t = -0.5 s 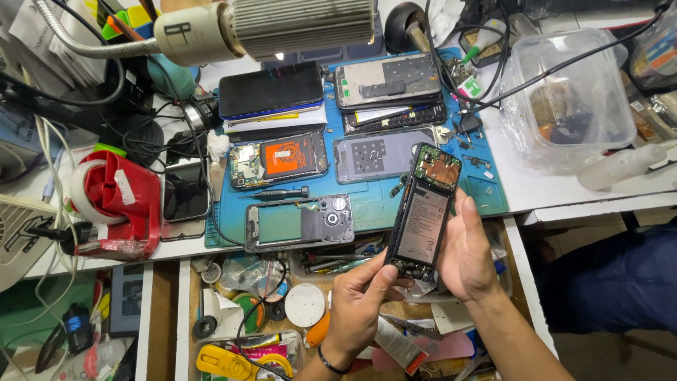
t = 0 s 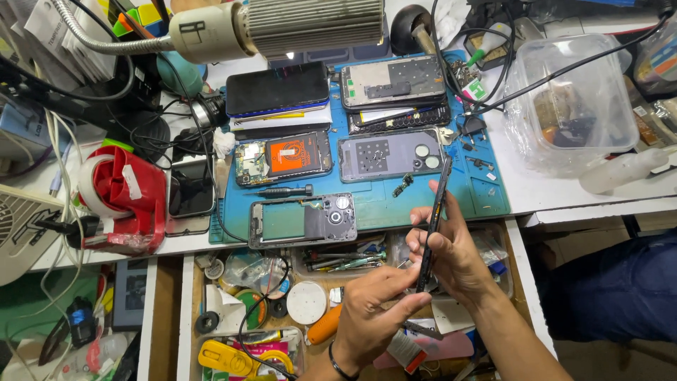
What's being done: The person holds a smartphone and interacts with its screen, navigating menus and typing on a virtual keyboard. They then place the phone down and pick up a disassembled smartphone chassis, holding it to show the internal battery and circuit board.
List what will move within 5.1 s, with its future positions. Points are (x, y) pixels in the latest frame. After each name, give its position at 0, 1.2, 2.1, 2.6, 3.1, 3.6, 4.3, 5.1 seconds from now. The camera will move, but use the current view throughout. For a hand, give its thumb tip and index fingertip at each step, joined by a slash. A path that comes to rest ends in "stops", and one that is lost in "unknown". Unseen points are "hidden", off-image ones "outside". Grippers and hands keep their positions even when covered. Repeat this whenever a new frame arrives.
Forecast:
black smartphone with exposed battery and circuit board: (434, 224) (435, 234) (423, 232) (413, 245) (389, 234) (389, 231) (401, 236) (420, 230)
left hand: (427, 296)/(422, 271) (433, 303)/(436, 295) (415, 290)/(412, 252) (400, 285)/(403, 255) (350, 254)/(407, 243) (354, 256)/(402, 243) (390, 278)/(407, 236) (411, 285)/(401, 236)
right hand: (436, 238)/(431, 183) (450, 239)/(405, 196) (408, 250)/(417, 206) (404, 253)/(421, 191) (446, 234)/(426, 188) (412, 255)/(431, 189) (399, 269)/(413, 193) (437, 237)/(387, 223)

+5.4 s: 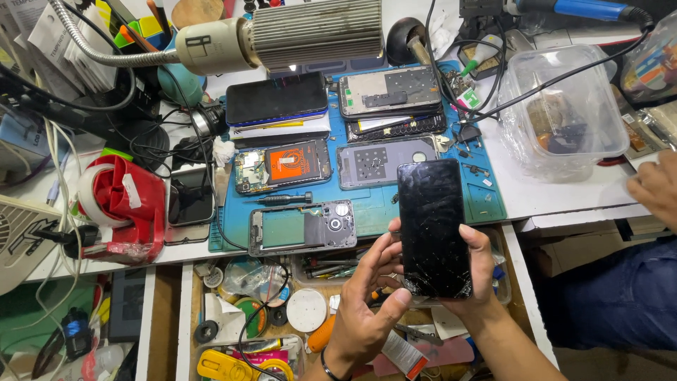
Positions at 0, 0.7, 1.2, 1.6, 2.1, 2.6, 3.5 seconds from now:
black smartphone with exposed battery and circuit board: (434, 229) (395, 236) (402, 242) (406, 248) (407, 249) (403, 244) (417, 252)
left hand: (404, 290)/(389, 234) (382, 261)/(390, 236) (386, 264)/(393, 239) (389, 268)/(395, 246) (390, 269)/(398, 248) (396, 276)/(391, 241) (416, 303)/(411, 256)
right hand: (459, 225)/(401, 219) (430, 230)/(435, 185) (433, 227)/(417, 200) (426, 228)/(409, 224) (429, 227)/(410, 222) (404, 249)/(422, 194) (418, 257)/(407, 198)

